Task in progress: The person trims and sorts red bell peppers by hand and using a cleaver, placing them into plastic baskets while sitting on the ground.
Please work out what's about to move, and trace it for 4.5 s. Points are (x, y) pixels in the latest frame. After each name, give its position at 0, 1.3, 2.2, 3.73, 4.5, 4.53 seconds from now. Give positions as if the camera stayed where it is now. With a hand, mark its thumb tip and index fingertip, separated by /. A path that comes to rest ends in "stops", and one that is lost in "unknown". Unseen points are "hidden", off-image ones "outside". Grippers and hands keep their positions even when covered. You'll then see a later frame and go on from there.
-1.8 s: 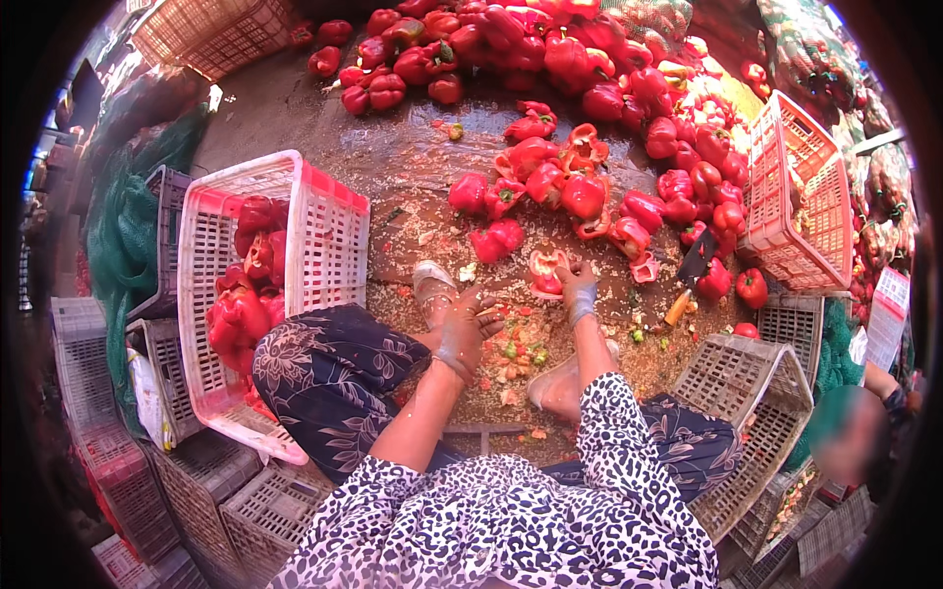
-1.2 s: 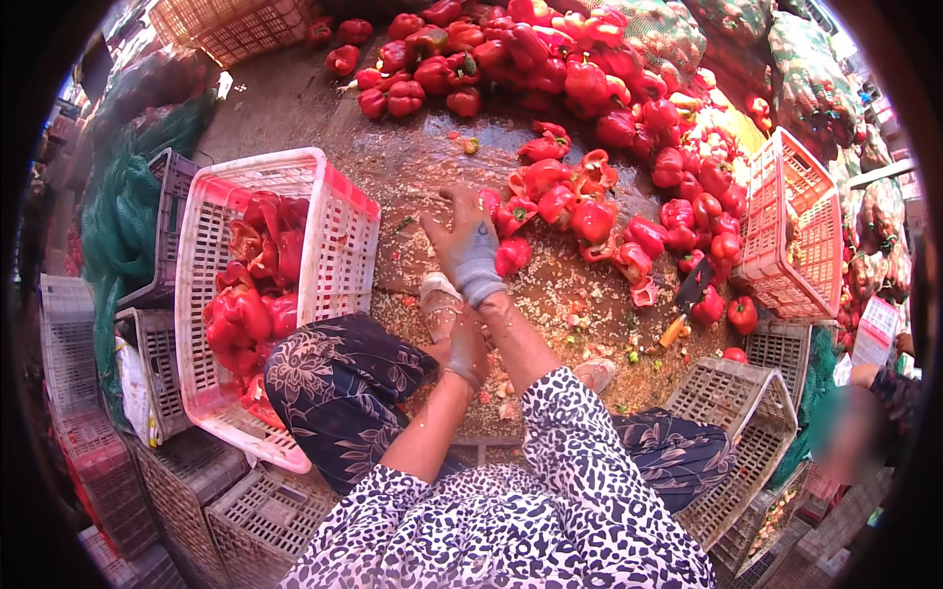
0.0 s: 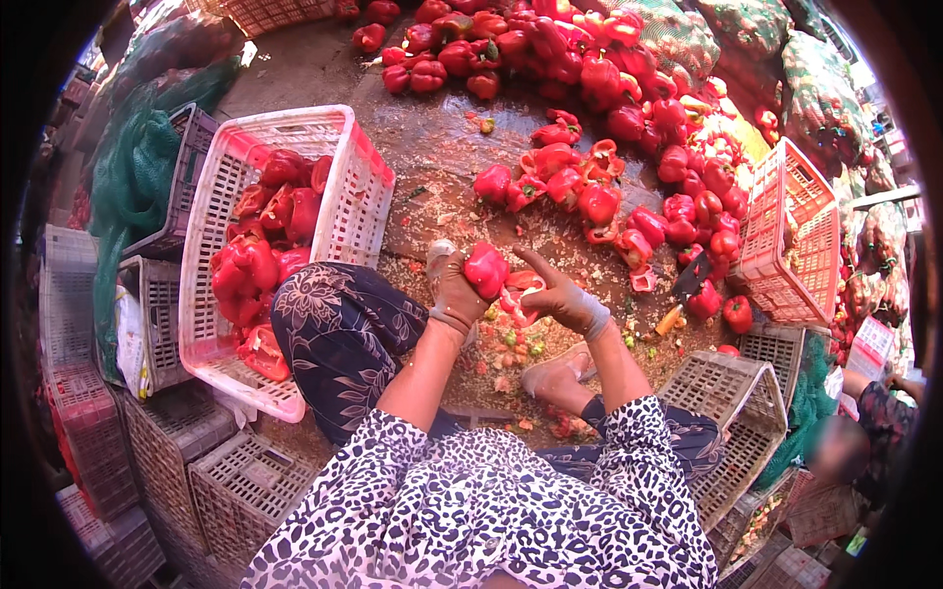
small red bell pepper: (485, 271) (549, 301) (544, 307) (266, 171) hidden hidden
left hand: (457, 245)/(481, 241) (549, 303)/(554, 277) (540, 295)/(545, 276) (280, 209)/(320, 173) (483, 267)/(494, 267) (484, 267)/(494, 268)
right hand: (527, 304)/(516, 258) (546, 320)/(562, 283) (548, 321)/(574, 284) (768, 415)/(761, 402) (624, 243)/(639, 251) (624, 243)/(637, 252)

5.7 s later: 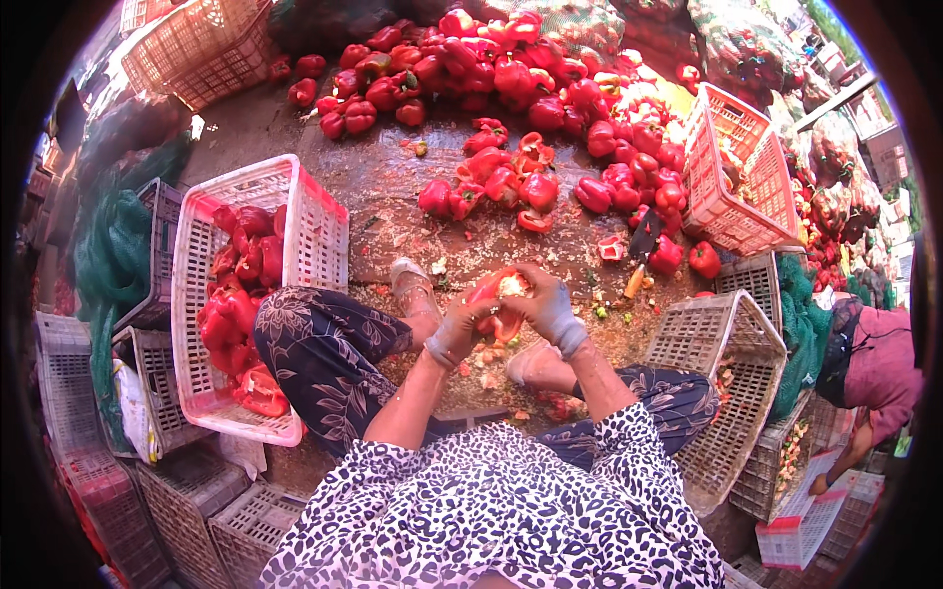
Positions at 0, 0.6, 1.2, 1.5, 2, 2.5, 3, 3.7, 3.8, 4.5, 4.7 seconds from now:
split red bell pepper: (498, 302) (518, 323) (396, 221) hidden hidden hidden hidden hidden hidden hidden hidden
large cut red bell pepper: (539, 190) (539, 190) (539, 190) (539, 190) (537, 189) (513, 253) (473, 264) (490, 287) (499, 294) (480, 293) (490, 274)
left hand: (496, 300)/(499, 287) (505, 323)/(510, 310) (378, 229)/(393, 215) (329, 226)/(356, 212) (434, 270)/(442, 268) (476, 276)/(460, 259) (460, 267)/(473, 255) (479, 300)/(478, 265) (487, 302)/(486, 267) (477, 314)/(478, 293) (449, 285)/(447, 268)
right hand: (503, 299)/(509, 270) (527, 310)/(521, 296) (662, 271)/(661, 268) (706, 289)/(704, 284) (531, 216)/(537, 176) (523, 252)/(511, 250) (499, 233)/(509, 228) (495, 304)/(504, 262) (500, 308)/(514, 270) (496, 301)/(511, 283) (544, 276)/(556, 261)

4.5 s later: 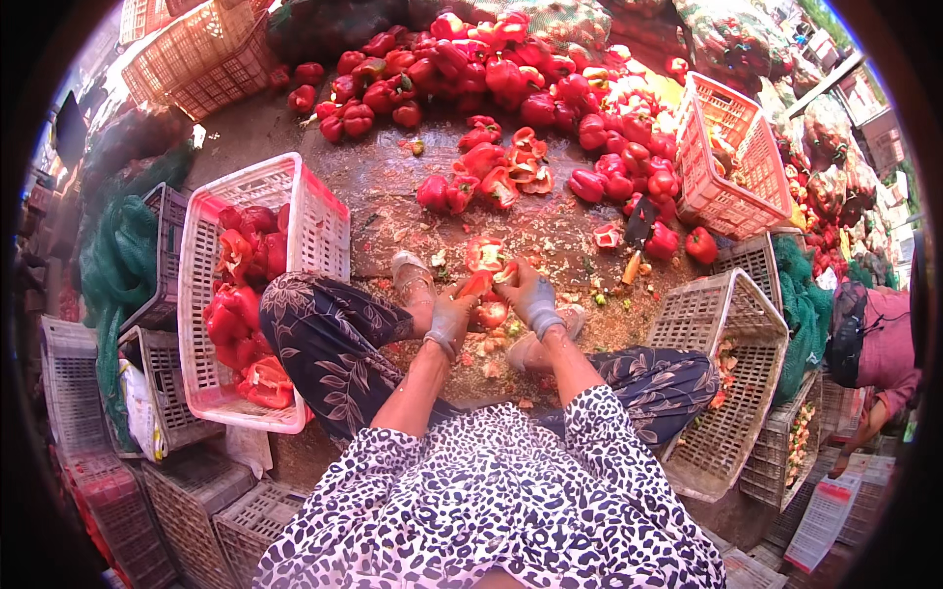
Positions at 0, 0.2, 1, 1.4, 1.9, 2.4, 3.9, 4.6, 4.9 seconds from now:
large cut red bell pepper: (480, 277) (488, 255) (488, 255) (488, 255) (481, 251) (476, 259) (499, 254) (493, 269) (495, 270)
left hand: (479, 301)/(479, 281) (451, 272)/(448, 257) (511, 292)/(510, 285) (418, 247)/(415, 246) (457, 275)/(454, 272) (456, 282)/(451, 278) (477, 272)/(477, 249) (471, 282)/(472, 256) (472, 285)/(473, 259)
right hand: (497, 289)/(511, 271) (544, 262)/(555, 247) (512, 309)/(529, 297) (744, 308)/(735, 296) (493, 267)/(499, 250) (487, 278)/(496, 253) (575, 237)/(567, 244) (528, 278)/(541, 251) (525, 281)/(536, 255)

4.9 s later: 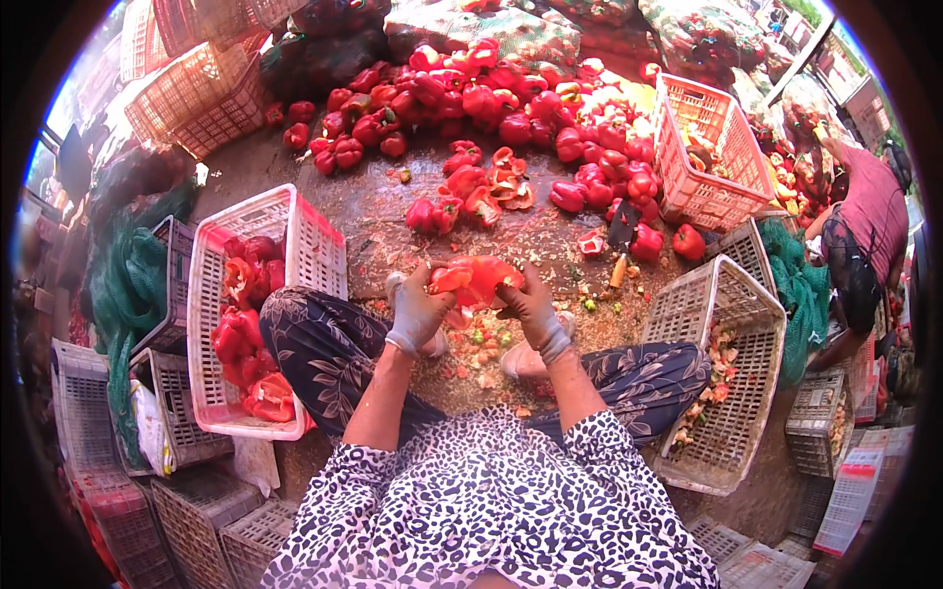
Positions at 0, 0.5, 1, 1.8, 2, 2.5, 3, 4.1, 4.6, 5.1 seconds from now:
large cut red bell pepper: (474, 281) (409, 269) (237, 275) stops
red bell pepper with green stem: (443, 215) (443, 215) (443, 215) (443, 215) (443, 215) (443, 215) (443, 215) (442, 212) (446, 222) (468, 283)
small red pepper scrap: (592, 243) (592, 243) (592, 243) (592, 243) (592, 243) (592, 243) (593, 249) (476, 312) (472, 311) hidden
left hand: (449, 292)/(448, 269) (395, 283)/(392, 258) (288, 230)/(291, 220) (492, 313)/(496, 309) (497, 320)/(502, 319) (449, 291)/(461, 288) (468, 312)/(476, 309) (469, 311)/(481, 306) (461, 310)/(471, 308) (445, 282)/(457, 270)
right hand: (498, 285)/(511, 263) (546, 269)/(570, 244) (472, 306)/(487, 235) (489, 332)/(488, 266) (504, 329)/(519, 263) (689, 297)/(713, 275) (588, 269)/(593, 261) (446, 226)/(430, 212) (455, 227)/(446, 210) (466, 291)/(476, 265)

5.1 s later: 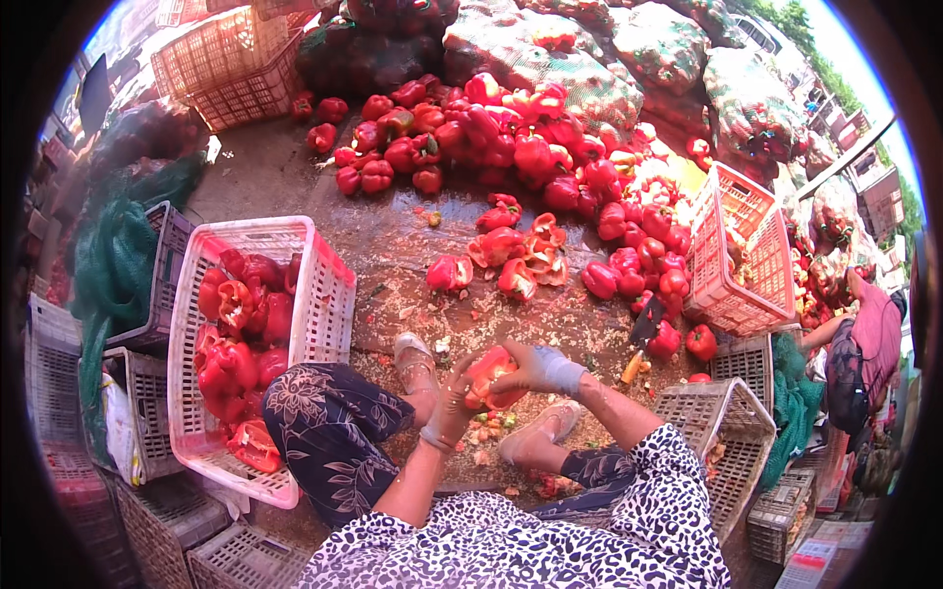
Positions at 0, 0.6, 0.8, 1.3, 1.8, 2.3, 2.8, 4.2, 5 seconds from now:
red bell pepper with green stem: (494, 378) (481, 382) (477, 386) (504, 403) (407, 363) (217, 381) (217, 381) hidden hidden
left hand: (470, 375)/(481, 356) (482, 381)/(477, 365) (478, 382)/(476, 368) (485, 393)/(486, 386) (396, 355)/(393, 333) (491, 400)/(479, 347) (496, 422)/(495, 406) (481, 271)/(492, 247) (601, 288)/(600, 267)
right hand: (491, 389)/(502, 354) (499, 397)/(502, 352) (494, 394)/(499, 358) (517, 382)/(510, 379) (543, 360)/(527, 355) (523, 378)/(508, 344) (496, 431)/(500, 394) (624, 348)/(642, 337) (603, 359)/(611, 352)

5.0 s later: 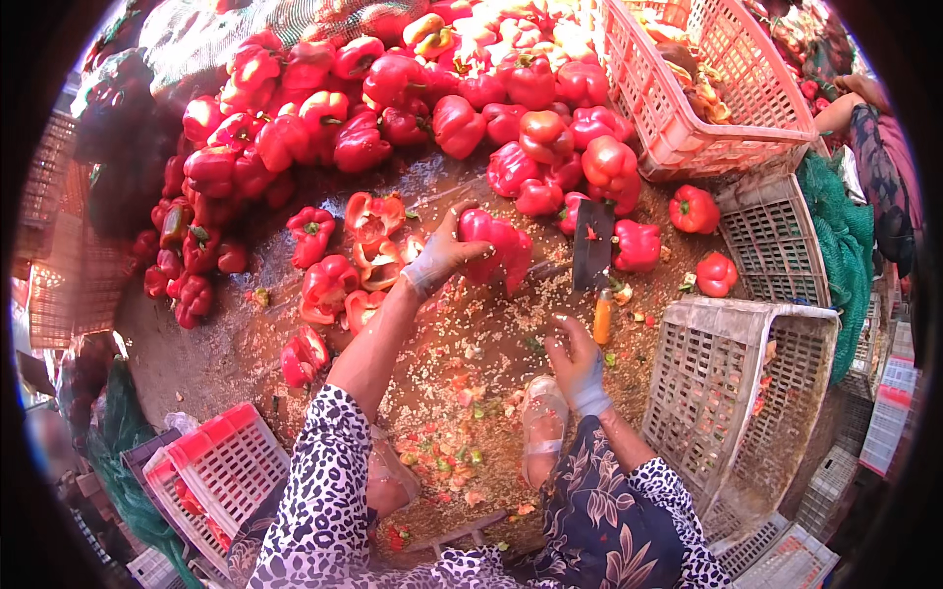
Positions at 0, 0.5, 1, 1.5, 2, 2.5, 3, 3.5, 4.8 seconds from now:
long red bell pepper: (495, 246) (491, 336) (473, 356) (488, 382) (484, 389) (465, 393) (187, 435) (133, 561) hidden
cut red bell pepper: (330, 283) (330, 283) (330, 283) (330, 283) (330, 283) (330, 283) (330, 283) (330, 283) (391, 318)
left hand: (489, 248)/(477, 207) (491, 348)/(473, 299) (443, 350)/(471, 321) (503, 389)/(490, 346) (480, 399)/(493, 369) (472, 401)/(487, 372) (190, 449)/(175, 397) (136, 554)/(111, 556) (388, 362)/(352, 306)
right hand: (548, 344)/(558, 321) (497, 351)/(503, 311) (520, 345)/(517, 301) (500, 381)/(502, 356) (509, 383)/(502, 361) (533, 345)/(539, 325) (741, 411)/(727, 387) (128, 558)/(103, 500) (389, 326)/(411, 292)

